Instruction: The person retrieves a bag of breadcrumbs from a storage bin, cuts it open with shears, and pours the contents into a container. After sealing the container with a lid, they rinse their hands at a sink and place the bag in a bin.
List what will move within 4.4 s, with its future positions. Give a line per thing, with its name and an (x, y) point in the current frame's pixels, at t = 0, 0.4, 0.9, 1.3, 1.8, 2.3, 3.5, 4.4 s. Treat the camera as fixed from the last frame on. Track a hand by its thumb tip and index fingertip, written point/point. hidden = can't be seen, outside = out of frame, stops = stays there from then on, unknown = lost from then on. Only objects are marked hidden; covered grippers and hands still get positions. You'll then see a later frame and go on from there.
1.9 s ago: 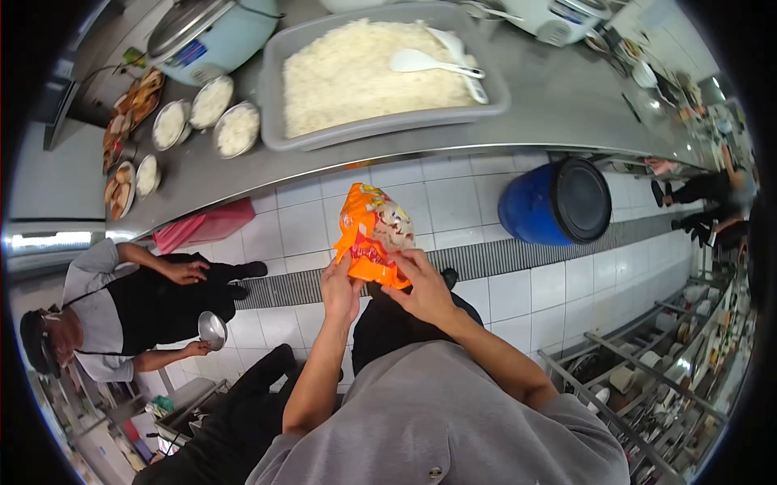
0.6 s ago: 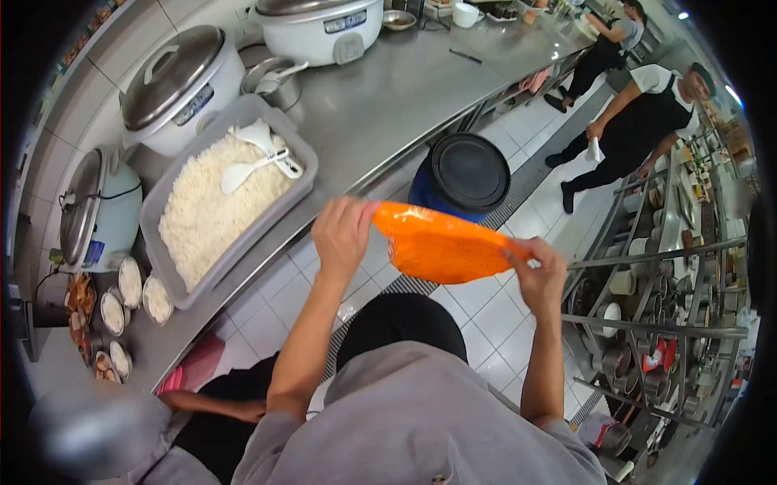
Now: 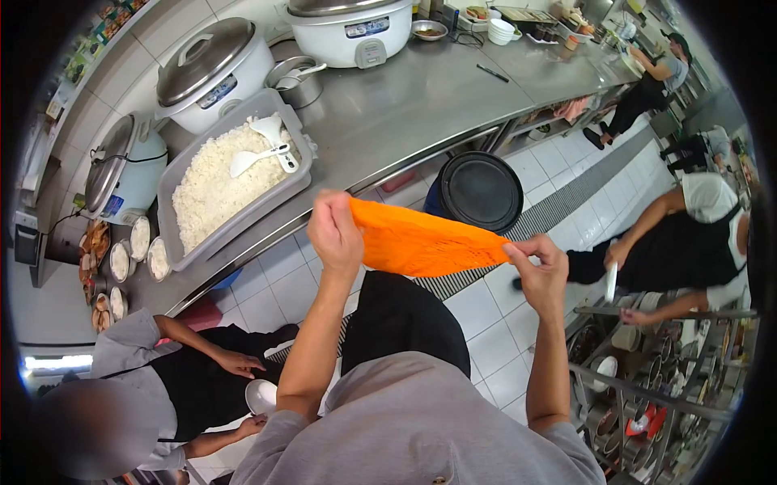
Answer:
orange breadcrumb bag: (425, 241) (449, 231) (572, 186) (606, 207) (648, 197) (658, 167) (686, 146) (697, 152)
left hand: (345, 194)/(350, 200) (455, 160)/(444, 160) (572, 191)/(576, 129) (595, 199)/(590, 151) (641, 182)/(634, 176) (657, 151)/(654, 148) (682, 134)/(680, 131) (698, 141)/(697, 140)
right hand: (507, 248)/(513, 250) (498, 232)/(513, 222) (597, 210)/(605, 210) (651, 210)/(656, 218) (685, 211)/(686, 213) (690, 197)/(690, 199) (706, 164)/(706, 164) (718, 198)/(725, 210)

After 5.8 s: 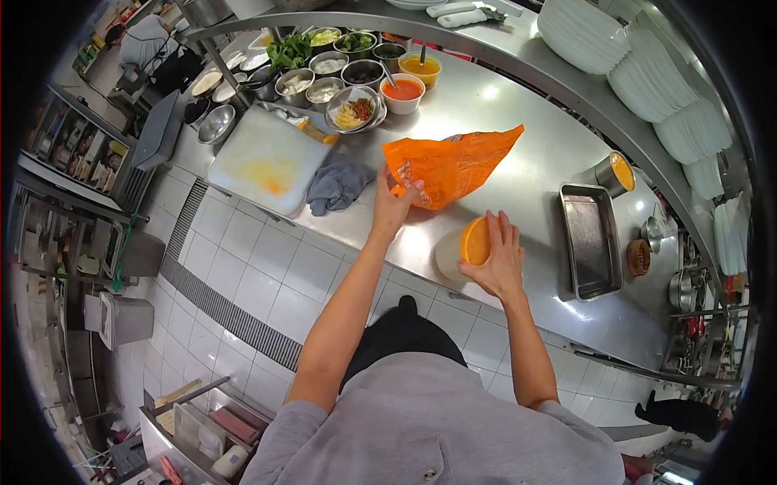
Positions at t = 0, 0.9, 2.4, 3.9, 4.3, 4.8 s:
orange breadcrumb bag: (449, 167) (447, 169) (447, 169) (447, 169) (447, 169) (472, 168)
clear round plastic container: (458, 255) (325, 307) (270, 160) stops
round orange lid: (477, 240) (351, 321) (469, 247) stops
black-handled kitchen shears: hidden hidden (233, 84) (322, 198) (340, 225) (402, 258)
left hand: (419, 183)/(397, 163) (292, 291)/(330, 281) (217, 234)/(233, 232) (250, 176)/(250, 177) (235, 167)/(229, 159) (453, 160)/(449, 141)
right hand: (465, 267)/(491, 215) (388, 349)/(319, 343) (284, 142)/(293, 145) (344, 211)/(349, 184) (351, 249)/(360, 223) (399, 282)/(415, 268)

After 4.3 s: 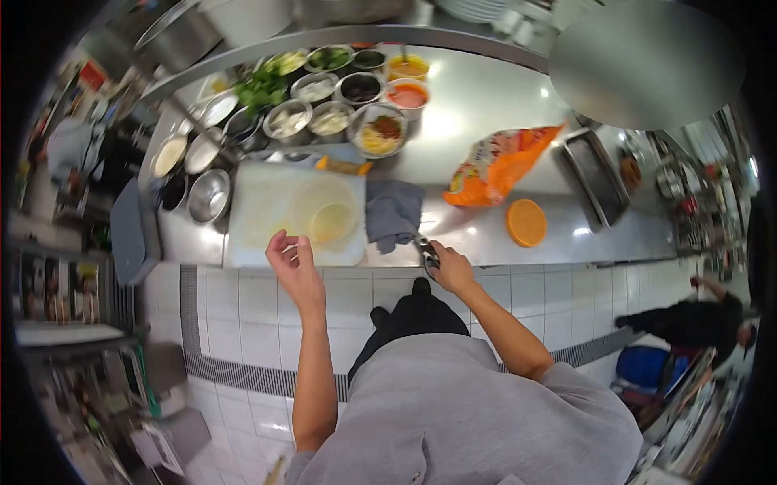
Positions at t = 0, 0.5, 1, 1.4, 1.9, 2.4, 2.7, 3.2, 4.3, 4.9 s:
orange breadcrumb bag: (498, 166) (519, 157) (463, 180) (466, 190) (466, 187) (468, 186) (474, 188) (472, 188) (468, 203) (470, 195)
black-handled kitchen shears: (426, 251) (505, 259) (566, 194) (552, 177) (540, 174) (531, 165) (526, 161) (542, 137) hidden hidden
small orange plastic bag corner: hidden hidden hidden hidden hidden hidden (551, 135) (507, 128) hidden (533, 154)
left hand: (311, 239)/(290, 232) (541, 164)/(531, 148) (487, 149)/(484, 142) (543, 156)/(536, 146) (548, 150)/(544, 145) (548, 145)/(547, 137) (541, 140)/(548, 133) (501, 142)/(505, 139) (516, 191)/(522, 176) (529, 165)/(526, 152)
right hand: (439, 269)/(437, 241) (507, 278)/(513, 261) (562, 224)/(567, 191) (559, 211)/(552, 174) (546, 204)/(543, 172) (535, 191)/(535, 160) (531, 185)/(533, 158) (541, 153)/(551, 139) (249, 139)/(250, 137) (537, 164)/(526, 143)

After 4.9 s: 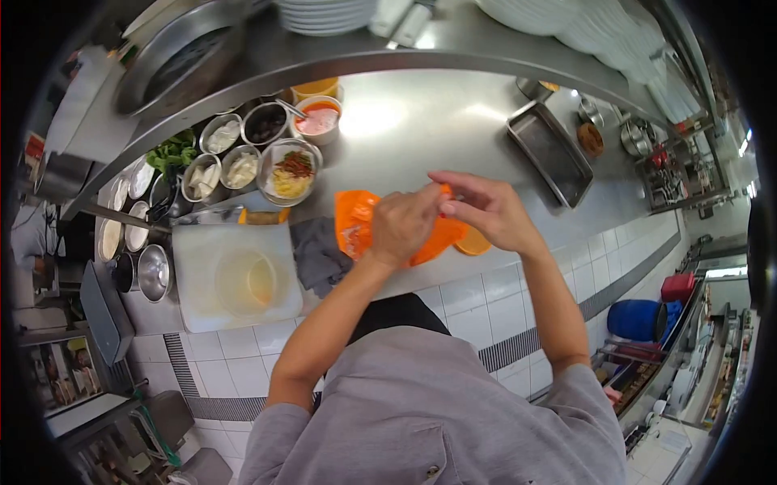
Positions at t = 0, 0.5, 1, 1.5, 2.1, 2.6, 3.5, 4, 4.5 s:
orange breadcrumb bag: (395, 227) (416, 233) (377, 348) (230, 435) (211, 449) (200, 468) (196, 478) (184, 468) outside
small orange plastic bag corner: (444, 190) hidden hidden hidden (282, 358) (155, 404) (182, 467) (190, 481) (190, 481)
left hand: (444, 200)/(437, 187) (419, 246)/(400, 225) (377, 348)/(350, 365) (248, 447)/(238, 465) (210, 446)/(207, 450) (198, 464)/(203, 469) (194, 478)/(198, 480) (179, 472)/(187, 471) outside
right hand: (448, 208)/(433, 180) (496, 243)/(494, 239) (447, 270)/(450, 248) (434, 259)/(436, 256) (244, 381)/(235, 378) (144, 428)/(143, 423) (172, 480)/(172, 477) outside (162, 478)/outside

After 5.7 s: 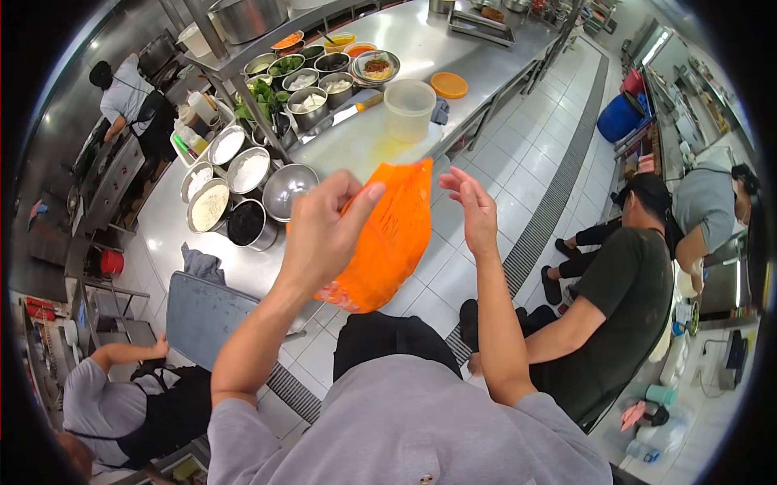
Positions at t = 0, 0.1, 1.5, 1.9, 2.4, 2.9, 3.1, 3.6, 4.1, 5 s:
orange breadcrumb bag: (379, 239) (384, 219) (476, 52) (449, 51) (440, 53) (437, 50) (438, 49) (438, 44) (439, 41) (445, 44)
left hand: (379, 191)/(358, 207) (392, 156)/(375, 176) (443, 33)/(440, 25) (405, 76)/(399, 71) (401, 92)/(393, 88) (397, 95)/(388, 89) (397, 92)/(389, 88) (397, 86)/(389, 84) (392, 86)/(385, 86) (388, 76)/(384, 73)
right hand: (450, 195)/(448, 179) (455, 194)/(457, 176) (516, 80)/(503, 71) (484, 57)/(481, 47) (470, 46)/(471, 34) (464, 36)/(468, 24) (465, 34)/(469, 25) (468, 29)/(471, 22) (470, 27)/(472, 20) (480, 33)/(482, 30)

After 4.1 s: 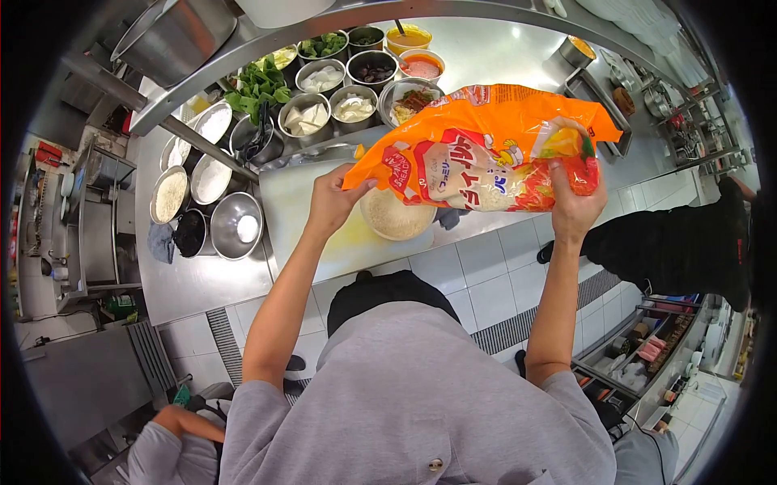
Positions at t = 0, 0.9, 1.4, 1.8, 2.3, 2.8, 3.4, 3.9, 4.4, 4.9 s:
orange breadcrumb bag: (486, 152) (493, 160) (493, 166) (489, 161) (484, 156) (475, 147) (471, 139) (474, 136) (477, 135) (472, 139)
clear round plastic container: (398, 211) (398, 211) (398, 211) (388, 198) (378, 199) (378, 208) (378, 208) (385, 200) stops
left hand: (375, 182)/(371, 171) (371, 169)/(372, 157) (376, 167)/(377, 154) (360, 197)/(358, 188) (353, 206)/(346, 199) (362, 172)/(362, 165) (355, 175)/(354, 162) (349, 198)/(352, 200) (347, 208)/(348, 210) (347, 207)/(348, 210)
right hand: (552, 161)/(568, 148) (566, 173)/(576, 165) (562, 183)/(570, 173) unknown

